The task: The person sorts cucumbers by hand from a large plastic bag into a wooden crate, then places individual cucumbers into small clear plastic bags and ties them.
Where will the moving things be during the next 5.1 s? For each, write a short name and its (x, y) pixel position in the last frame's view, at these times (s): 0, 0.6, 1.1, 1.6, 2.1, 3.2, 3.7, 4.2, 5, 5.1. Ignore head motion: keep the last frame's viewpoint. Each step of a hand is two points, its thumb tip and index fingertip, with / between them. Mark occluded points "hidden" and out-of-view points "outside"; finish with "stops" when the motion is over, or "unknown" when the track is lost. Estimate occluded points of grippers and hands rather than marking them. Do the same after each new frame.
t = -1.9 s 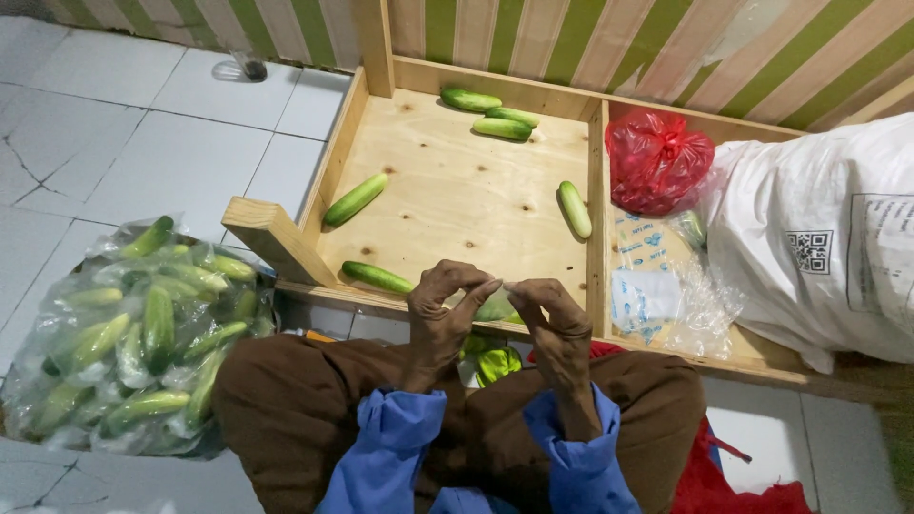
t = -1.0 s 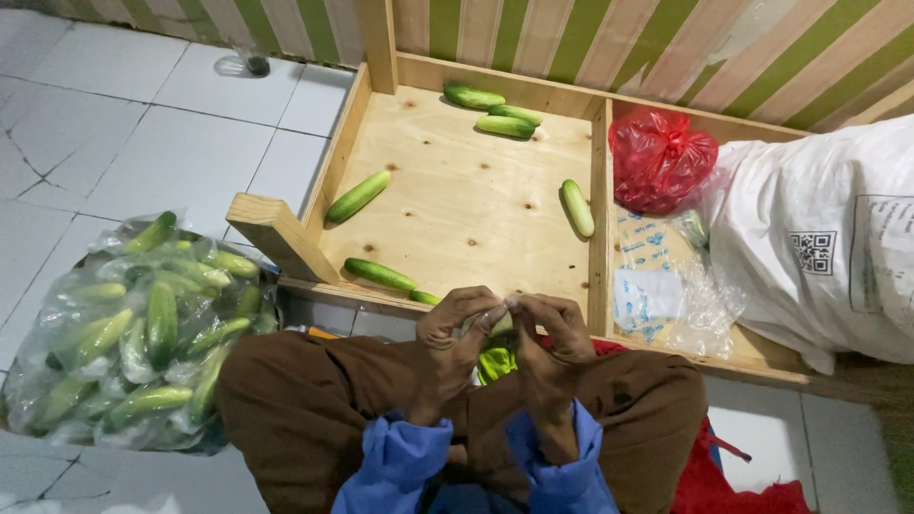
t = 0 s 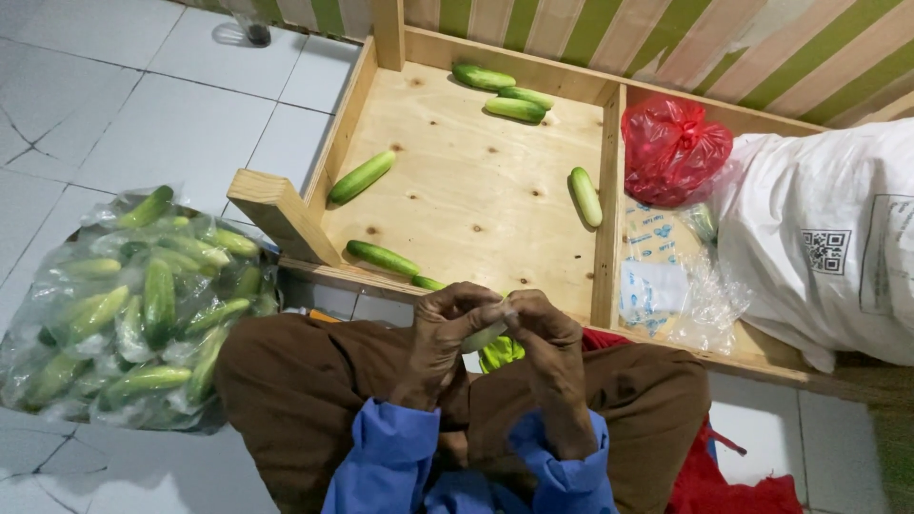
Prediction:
cucumber in small clear bag: (484, 336) (469, 359) (484, 346) (485, 342) (474, 314) (497, 277) (478, 278) (502, 275) (493, 271) (491, 271)
left hand: (504, 309)/(494, 290) (508, 350)/(508, 288) (507, 315)/(504, 316) (511, 307)/(510, 312) (496, 289)/(499, 272) (490, 294)/(485, 301) (483, 276)/(485, 283) (482, 290)/(488, 285) (479, 278)/(477, 269) (478, 278)/(475, 268)
right hand: (501, 318)/(503, 311) (490, 350)/(489, 326) (505, 318)/(499, 306) (507, 320)/(504, 302) (492, 275)/(493, 271) (509, 312)/(504, 307) (493, 305)/(491, 301) (485, 303)/(483, 295) (488, 275)/(484, 269) (489, 272)/(484, 267)

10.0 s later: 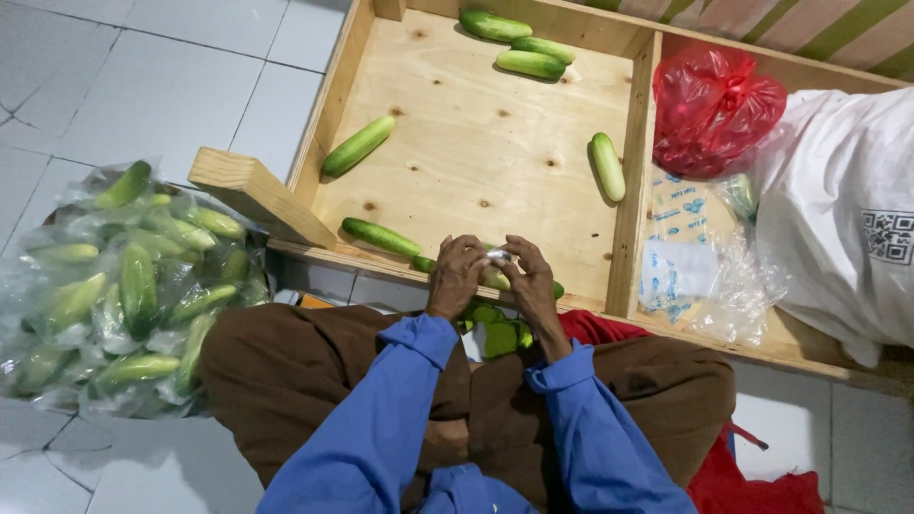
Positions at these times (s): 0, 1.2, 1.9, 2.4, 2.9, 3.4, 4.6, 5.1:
cucumber in small clear bag: (493, 261) (504, 272) (472, 260) (313, 290) (181, 329) (204, 331) (189, 337) (192, 334)
left hand: (491, 259)/(487, 259) (489, 264)/(490, 259) (438, 264)/(443, 267) (263, 328)/(274, 317) (124, 392)/(116, 397) (180, 382)/(175, 384) (185, 394)/(173, 383) (175, 395)/(167, 389)
right hand: (493, 261)/(498, 249) (502, 266)/(502, 256) (474, 284)/(482, 245) (308, 309)/(321, 274) (180, 345)/(177, 312) (199, 339)/(198, 314) (190, 344)/(183, 328) (182, 346)/(183, 318)

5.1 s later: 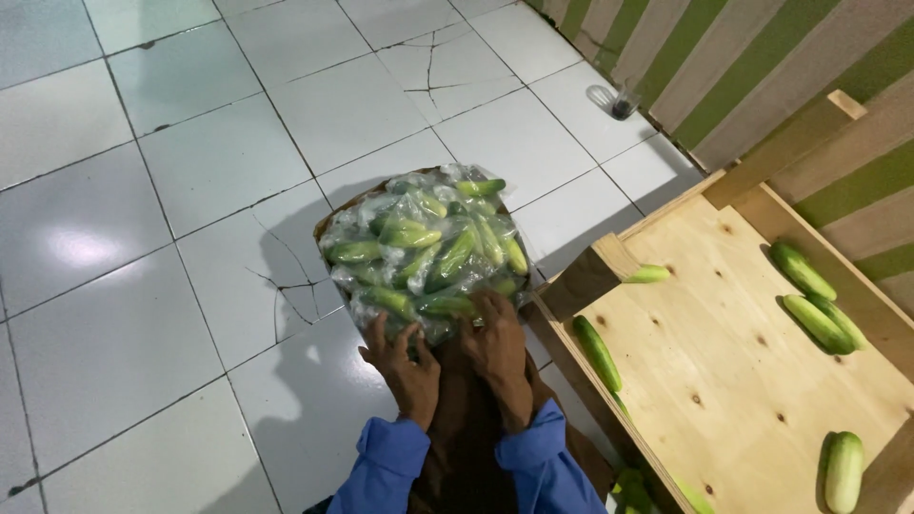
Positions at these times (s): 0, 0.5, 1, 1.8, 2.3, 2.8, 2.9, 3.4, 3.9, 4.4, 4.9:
small green cucumber: (623, 406) (623, 406) (623, 406) (623, 406) (623, 406) (623, 406) (623, 406) (635, 411) (662, 415) (679, 425) (678, 417)
left hand: (417, 337)/(420, 330) (412, 338)/(415, 325) (467, 344)/(474, 334) (536, 381)/(545, 393) (660, 451)/(677, 450) (609, 388)/(621, 387) (609, 392)/(618, 390) (626, 393)/(638, 390) (644, 417)/(668, 406) (672, 430)/(675, 413) (675, 425)/(677, 408)
right hand: (458, 313)/(469, 295) (468, 311)/(479, 291) (490, 313)/(500, 294) (541, 384)/(551, 362) (650, 446)/(663, 426) (652, 429)/(657, 417) (647, 423)/(646, 408) (645, 429)/(640, 416) (689, 423)/(679, 415) (712, 430)/(706, 428) (689, 444)/(712, 435)

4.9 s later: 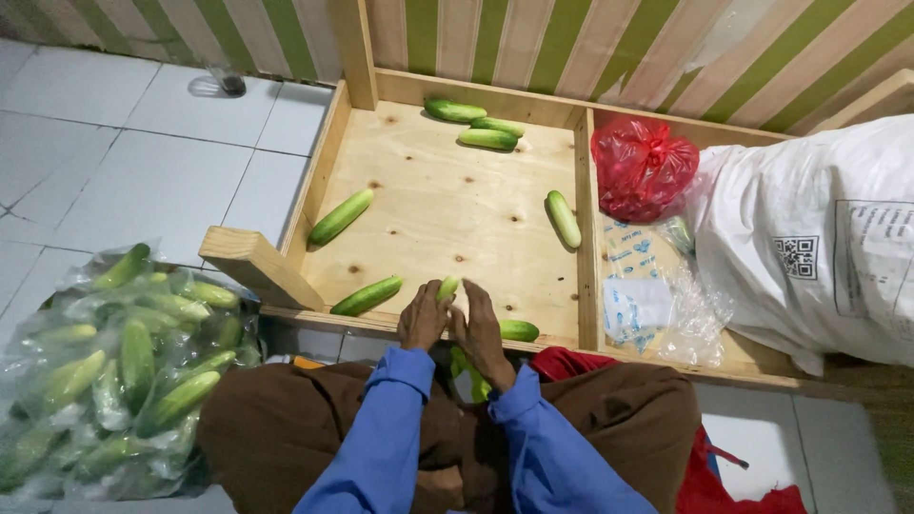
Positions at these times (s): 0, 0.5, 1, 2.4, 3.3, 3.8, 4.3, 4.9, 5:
small green cucumber: (447, 291) (448, 291) (435, 287) (485, 299) (504, 323) (520, 317) (507, 301) (485, 298) (480, 297)
lime green cloth: (468, 373) (495, 373) (493, 364) (506, 306) (517, 290) (530, 281) (513, 289) (500, 375) (499, 375)
left hand: (446, 299)/(442, 286) (451, 295)/(443, 282) (426, 279)/(429, 265) (468, 292)/(480, 288) (497, 295)/(510, 295) (518, 299)/(517, 296) (511, 294)/(503, 292) (489, 283)/(477, 285) (489, 283)/(472, 284)
right hand: (453, 307)/(461, 286) (468, 379)/(465, 366) (488, 343)/(484, 322) (497, 332)/(496, 312) (519, 305)/(520, 291) (535, 292)/(535, 282) (523, 297)/(510, 305) (493, 327)/(490, 335) (489, 338)/(489, 334)

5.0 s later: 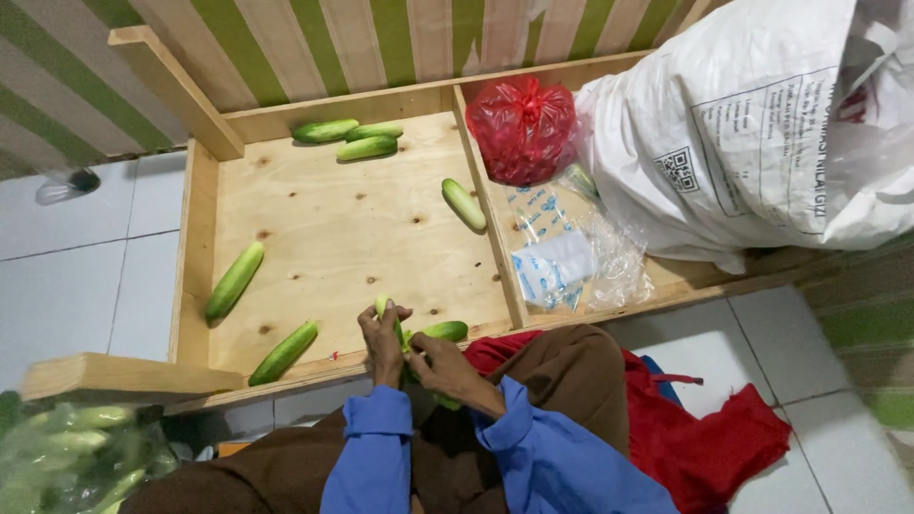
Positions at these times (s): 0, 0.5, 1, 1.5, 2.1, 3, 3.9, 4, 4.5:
small green cucumber: (387, 317) (377, 297) (473, 257) (553, 268) (552, 273) (557, 281) (536, 270) (516, 265) (460, 283)
lime green cloth: (436, 385) (408, 370) (420, 373) stops
small clear plastic bag: hidden hidden hidden (558, 247) (558, 247) (549, 248) (491, 265) (467, 265) (397, 276)
left hand: (391, 300)/(380, 305) (372, 284)/(373, 285) (486, 260)/(472, 250) (557, 283)/(546, 265) (549, 288)/(543, 274) (550, 294)/(546, 275) (545, 283)/(522, 249) (516, 280)/(499, 252) (396, 296)/(406, 287)
right hand: (408, 355)/(410, 350) (406, 390)/(401, 378) (518, 299)/(519, 295) (579, 282)/(605, 265) (595, 281)/(596, 277) (572, 275)/(569, 252) (542, 253)/(546, 257) (521, 252)/(528, 253) (464, 262)/(453, 259)

